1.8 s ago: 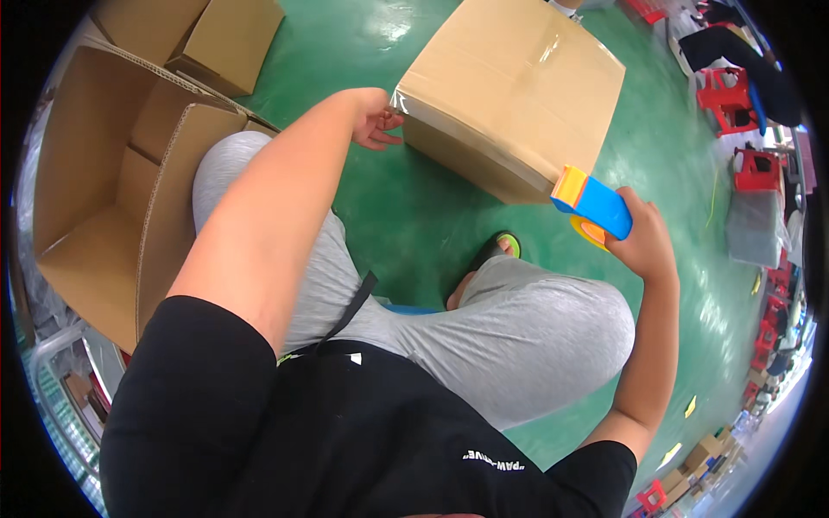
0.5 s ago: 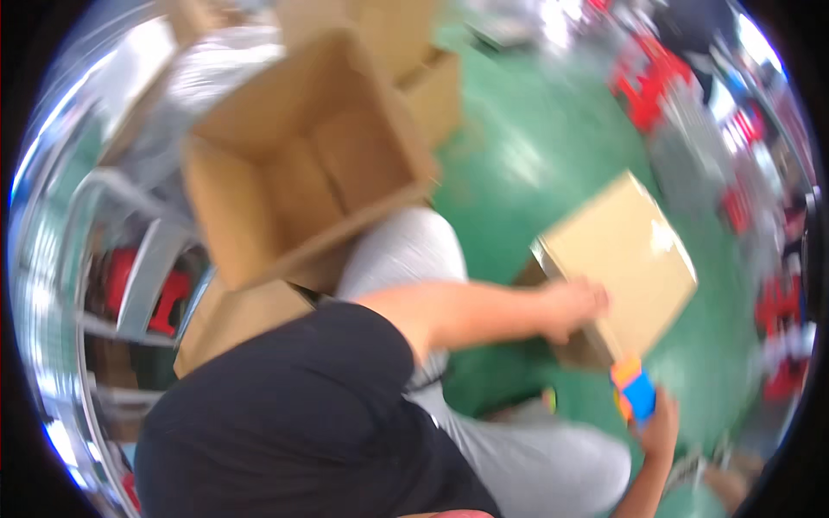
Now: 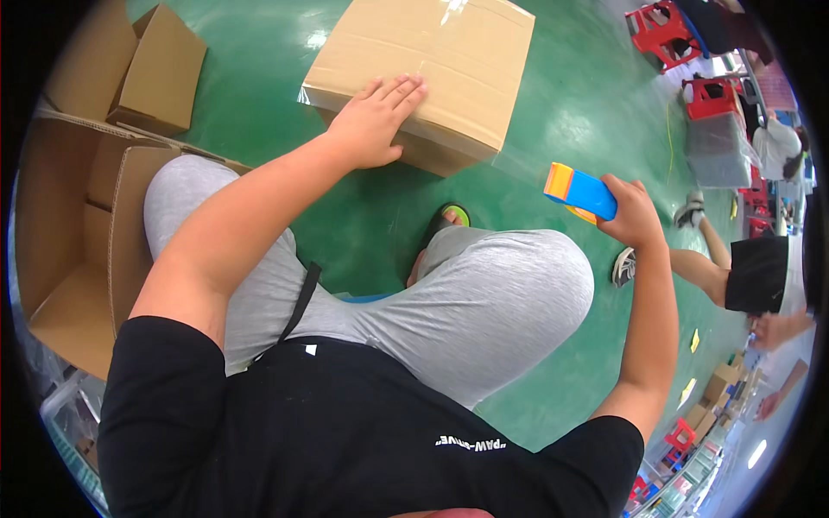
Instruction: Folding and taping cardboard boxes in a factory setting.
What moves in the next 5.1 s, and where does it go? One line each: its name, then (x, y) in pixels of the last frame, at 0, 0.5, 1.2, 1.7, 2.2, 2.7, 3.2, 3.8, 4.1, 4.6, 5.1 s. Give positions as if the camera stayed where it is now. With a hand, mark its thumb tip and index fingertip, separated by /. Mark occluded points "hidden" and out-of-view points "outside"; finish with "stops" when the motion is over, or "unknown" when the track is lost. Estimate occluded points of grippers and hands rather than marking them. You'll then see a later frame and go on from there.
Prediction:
blue and orange tape dispenser: (579, 194) (516, 161) outside (459, 22) (462, 32) stops
brown cardboard box: (421, 78) (434, 43) (431, 52) (439, 57) (410, 65) (472, 69) (411, 70) (411, 51) (417, 59) (413, 63) (409, 69)
left hand: (397, 140)/(425, 86) (388, 130)/(417, 70) (390, 120)/(421, 65) (383, 104)/(411, 61) (386, 77)/(411, 53) (425, 118)/(445, 82) (326, 60)/(329, 92) (306, 68)/(322, 103) (326, 82)/(327, 107) (313, 90)/(321, 104) (314, 93)/(313, 107)
right hand: (605, 217)/(606, 191) (530, 175)/(525, 150) (465, 32)/(486, 14) (449, 57)/(471, 41) (471, 111)/(489, 103) (503, 146)/(513, 152) (548, 147)/(522, 167) (518, 126)/(483, 147) (507, 132)/(483, 147) (493, 142)/(480, 148) (487, 144)/(481, 156)

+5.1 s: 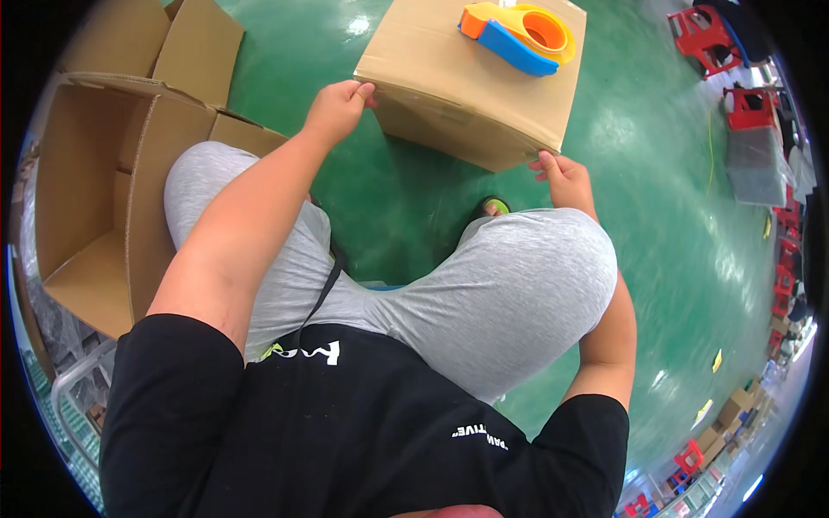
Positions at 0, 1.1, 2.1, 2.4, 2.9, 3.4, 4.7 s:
blue and orange tape dispenser: (518, 38) (518, 38) (652, 76) (610, 62) (572, 45) (524, 30) (501, 68)
brown cardboard box: (469, 71) (462, 61) (455, 48) (395, 25) outside (350, 73) (170, 82)
left hand: (372, 85)/(369, 100) (408, 97)/(400, 58) (383, 40)/(390, 67) (394, 24)/(395, 33) outside (307, 66)/(290, 58) (377, 85)/(365, 79)
right hand: (541, 152)/(533, 164) (500, 163)/(476, 139) (593, 59)/(591, 65) (588, 57)/(571, 57) (601, 51)/(596, 32) (518, 41)/(522, 47) (513, 97)/(519, 84)

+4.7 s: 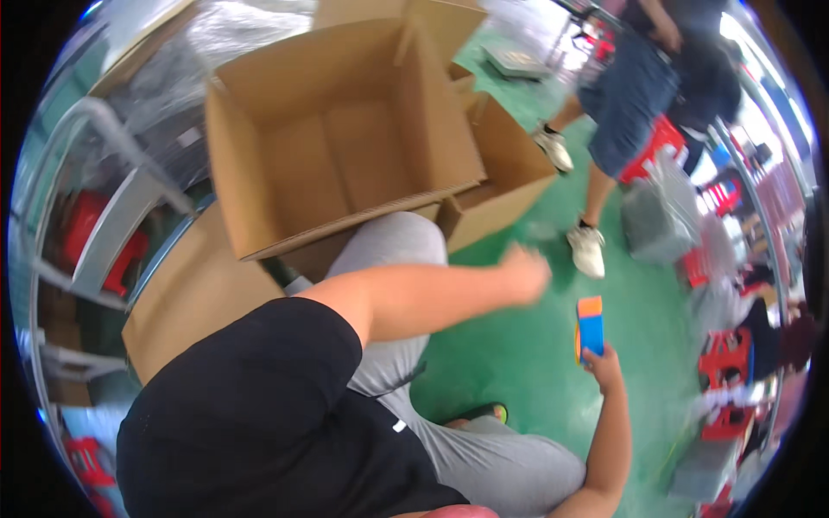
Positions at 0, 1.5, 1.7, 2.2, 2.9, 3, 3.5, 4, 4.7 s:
blue and orange tape dispenser: (589, 329) (555, 339) (571, 320) (713, 388) (672, 493) (674, 483) (676, 434) (673, 391) (693, 382)
brown cardboard box (folded from flat): (194, 291) (91, 172) (95, 177) hidden (618, 284) (585, 276) (585, 276) (584, 276) (627, 292)
right hand: (583, 351)/(589, 345) (567, 359)/(570, 343) (579, 343)/(584, 329) (704, 390)/(708, 387) (665, 441)/(683, 449) (674, 359)/(695, 361) (696, 361)/(701, 350) (702, 402)/(692, 387) (682, 387)/(686, 390)

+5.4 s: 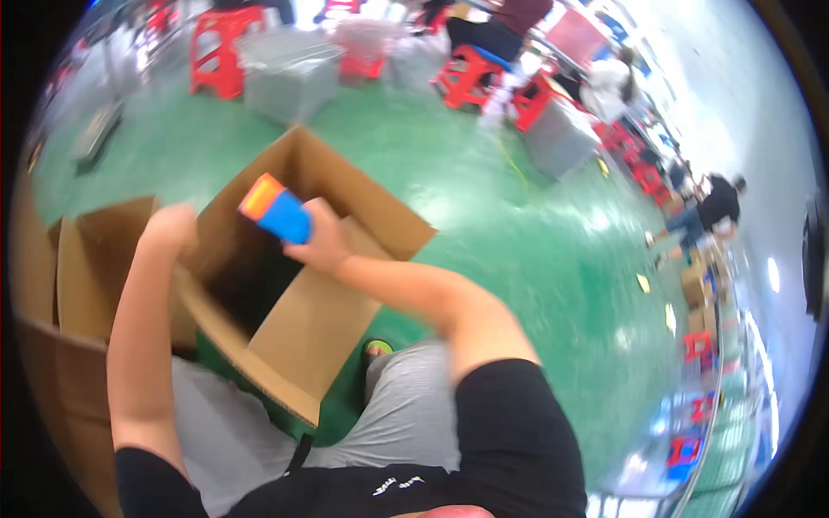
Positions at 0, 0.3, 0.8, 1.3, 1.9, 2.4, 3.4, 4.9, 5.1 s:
blue and orange tape dispenser: (276, 211) (269, 277) (401, 98) (325, 192) (319, 202) (286, 248) (321, 227) stops
brown cardboard box (folded from flat): (298, 278) (323, 285) (307, 274) (308, 292) (312, 272) (300, 270) (322, 240) (290, 267) (305, 264)
left hand: (182, 240)/(183, 236) (196, 287)/(193, 282) (254, 345)/(223, 315) (261, 315)/(245, 286) (183, 182)/(182, 188) (252, 204)/(235, 213) (254, 207)/(248, 213) (280, 241)/(256, 227) (289, 235)/(263, 228)
right hand: (288, 243)/(301, 215) (295, 293)/(290, 266) (388, 132)/(415, 122) (322, 215)/(334, 204) (325, 208)/(325, 208) (299, 241)/(298, 238) (364, 200)/(391, 196) (385, 219)/(395, 198) (406, 214)/(409, 211)

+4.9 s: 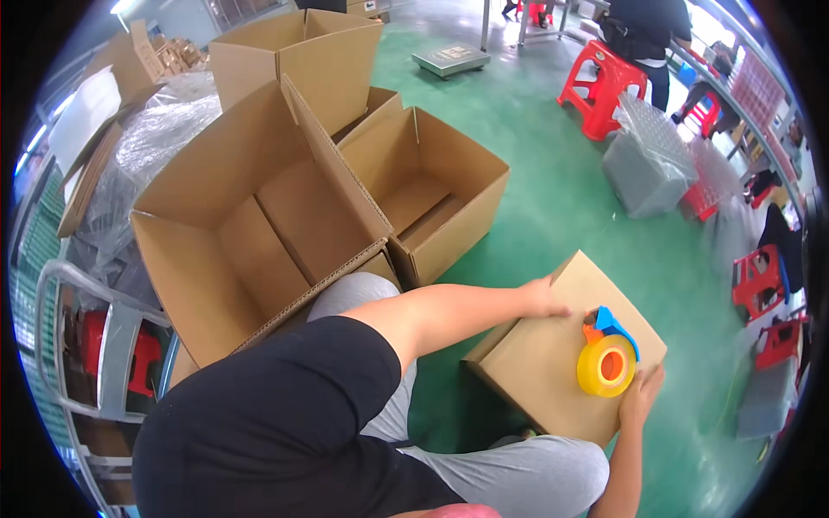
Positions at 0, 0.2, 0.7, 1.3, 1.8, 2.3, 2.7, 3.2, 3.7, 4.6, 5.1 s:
blue and orange tape dispenser: (607, 354) (607, 354) (605, 355) (609, 358) (616, 345) (607, 362) (617, 353) (623, 378) (617, 371) (625, 382) (617, 380)
brown cardboard box (folded from flat): (567, 352) (574, 358) (563, 361) (575, 368) (564, 370) (562, 375) (571, 388) stops
left hand: (571, 315)/(559, 280) (579, 317)/(562, 285) (568, 314)/(558, 284) (573, 313)/(562, 289) (573, 318)/(572, 293) (576, 322)/(560, 288) (586, 294)/(572, 259) (619, 338)/(602, 340) (618, 325)/(604, 333) (519, 269)/(516, 277) (518, 275)/(515, 284)
right hand: (641, 373)/(661, 364) (654, 383)/(655, 380) (631, 361)/(640, 358) (619, 366)/(623, 353) (636, 364)/(645, 332) (628, 377)/(638, 350) (630, 368)/(642, 341) (636, 390)/(647, 362) (633, 380)/(646, 356) (641, 390)/(650, 373) (633, 396)/(644, 375)

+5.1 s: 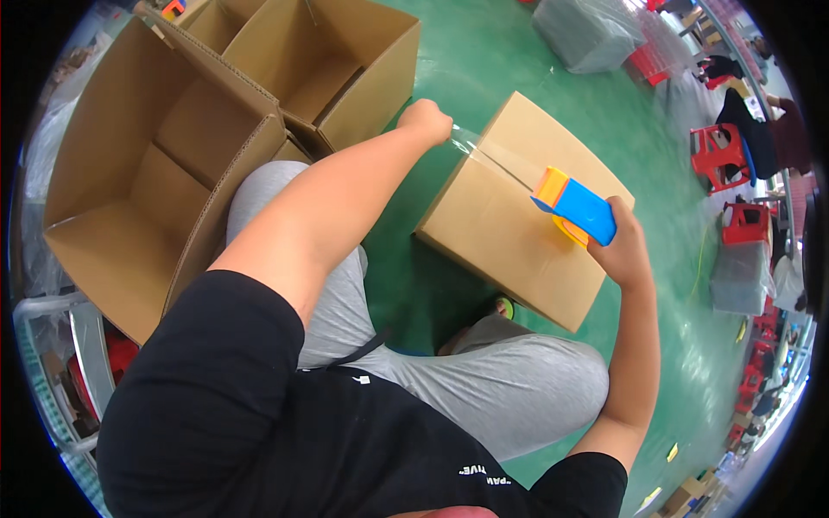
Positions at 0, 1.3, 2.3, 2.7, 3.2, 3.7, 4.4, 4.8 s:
blue and orange tape dispenser: (574, 208) (579, 210) (570, 206) (566, 199) (585, 223) (634, 282) (622, 271) (620, 272)
brown cardboard box (folded from flat): (522, 214) (528, 215) (514, 219) (523, 213) (526, 220) (539, 219) (550, 215) (534, 211)
left hand: (443, 123)/(442, 133) (482, 147)/(481, 159) (467, 108)/(464, 106) (553, 116)/(542, 106) (552, 127)/(537, 119) (550, 124)/(535, 117) (555, 142)/(564, 117) (565, 260)/(600, 239)
right hand: (597, 236)/(604, 212) (599, 234)/(609, 217) (583, 225)/(601, 212) (594, 226)/(599, 202) (611, 255)/(616, 225) (650, 305)/(656, 280) (630, 292)/(639, 268) (627, 294)/(637, 271)

